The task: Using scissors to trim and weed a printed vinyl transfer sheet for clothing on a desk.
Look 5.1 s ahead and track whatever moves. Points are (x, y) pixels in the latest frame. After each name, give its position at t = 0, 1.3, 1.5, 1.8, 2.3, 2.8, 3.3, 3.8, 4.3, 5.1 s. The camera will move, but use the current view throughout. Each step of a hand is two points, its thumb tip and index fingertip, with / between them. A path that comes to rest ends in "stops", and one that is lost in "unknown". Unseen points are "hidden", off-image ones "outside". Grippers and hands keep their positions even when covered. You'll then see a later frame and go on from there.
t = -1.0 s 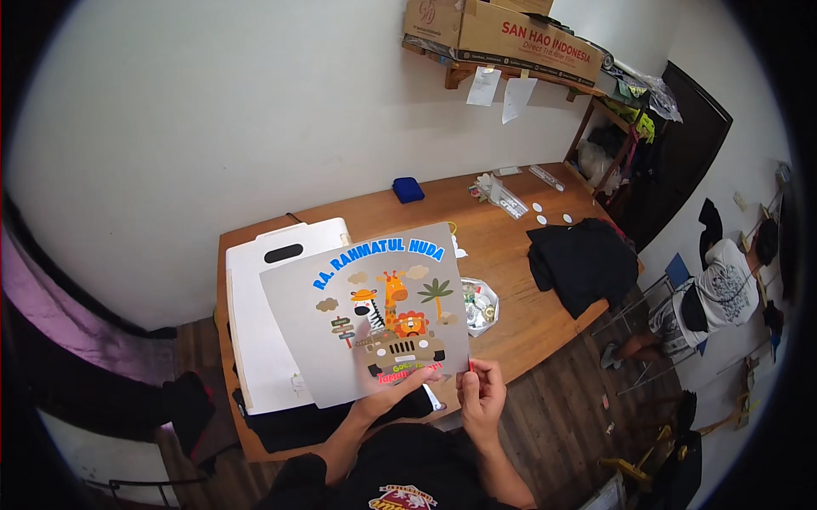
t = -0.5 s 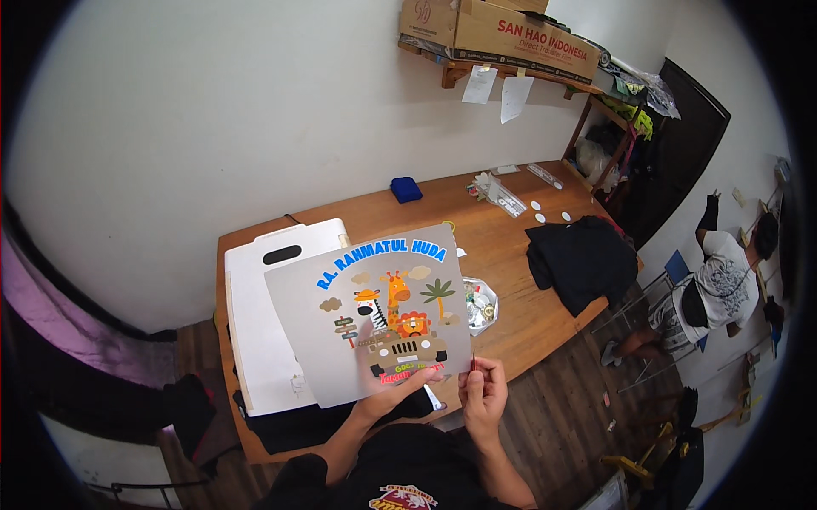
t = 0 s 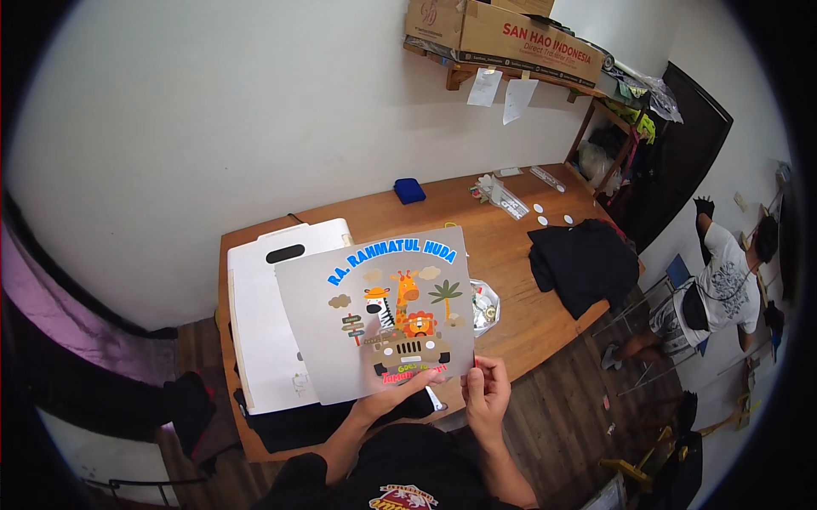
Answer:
translucent transfer sheet with safari animal print: (382, 316) (412, 325) (413, 325) (410, 324) (412, 326) (413, 322) (417, 327) (426, 320) (423, 347) (431, 344)
small red-handled snip scissors: (475, 363) (499, 363) (499, 359) (497, 357) (501, 357) (522, 360) (522, 356) (538, 335) (521, 371) (513, 360)
left hand: (423, 373)/(375, 317) (452, 382)/(411, 330) (451, 382)/(413, 330) (451, 381)/(409, 328) (451, 383)/(410, 327) (445, 383)/(412, 327) (447, 386)/(411, 328) (444, 383)/(415, 317) (408, 339)/(428, 321) (364, 317)/(420, 305)
right hand: (465, 370)/(467, 361) (491, 368)/(491, 361) (494, 361)/(491, 357) (492, 359)/(487, 357) (499, 359)/(495, 356) (503, 355)/(501, 344) (502, 346)/(502, 347) (511, 335)/(512, 322) (488, 361)/(487, 357) (487, 352)/(485, 346)

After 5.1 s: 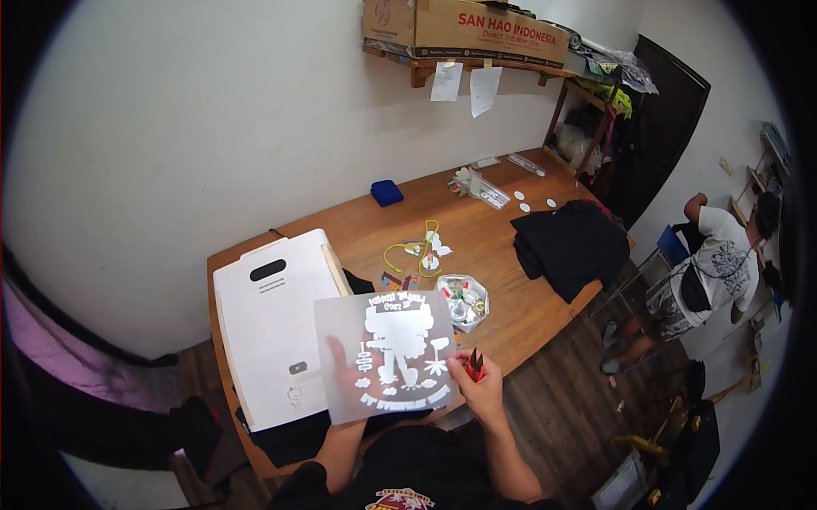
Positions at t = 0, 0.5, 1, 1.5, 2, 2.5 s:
translucent transfer sheet with safari animal print: (387, 357) (432, 328) (400, 344) (416, 347) (407, 326) (439, 340)
small red-handled snip scissors: (475, 367) (512, 347) (512, 361) (476, 362) (500, 357) (545, 344)
left hand: (319, 336)/(374, 319) (352, 384)/(401, 330) (443, 375)/(433, 350) (435, 381)/(423, 356) (447, 368)/(439, 348) (478, 389)/(474, 361)
right hand: (445, 361)/(444, 355) (489, 337)/(487, 330) (522, 347)/(501, 337) (454, 362)/(462, 344) (499, 360)/(489, 348) (545, 347)/(532, 318)

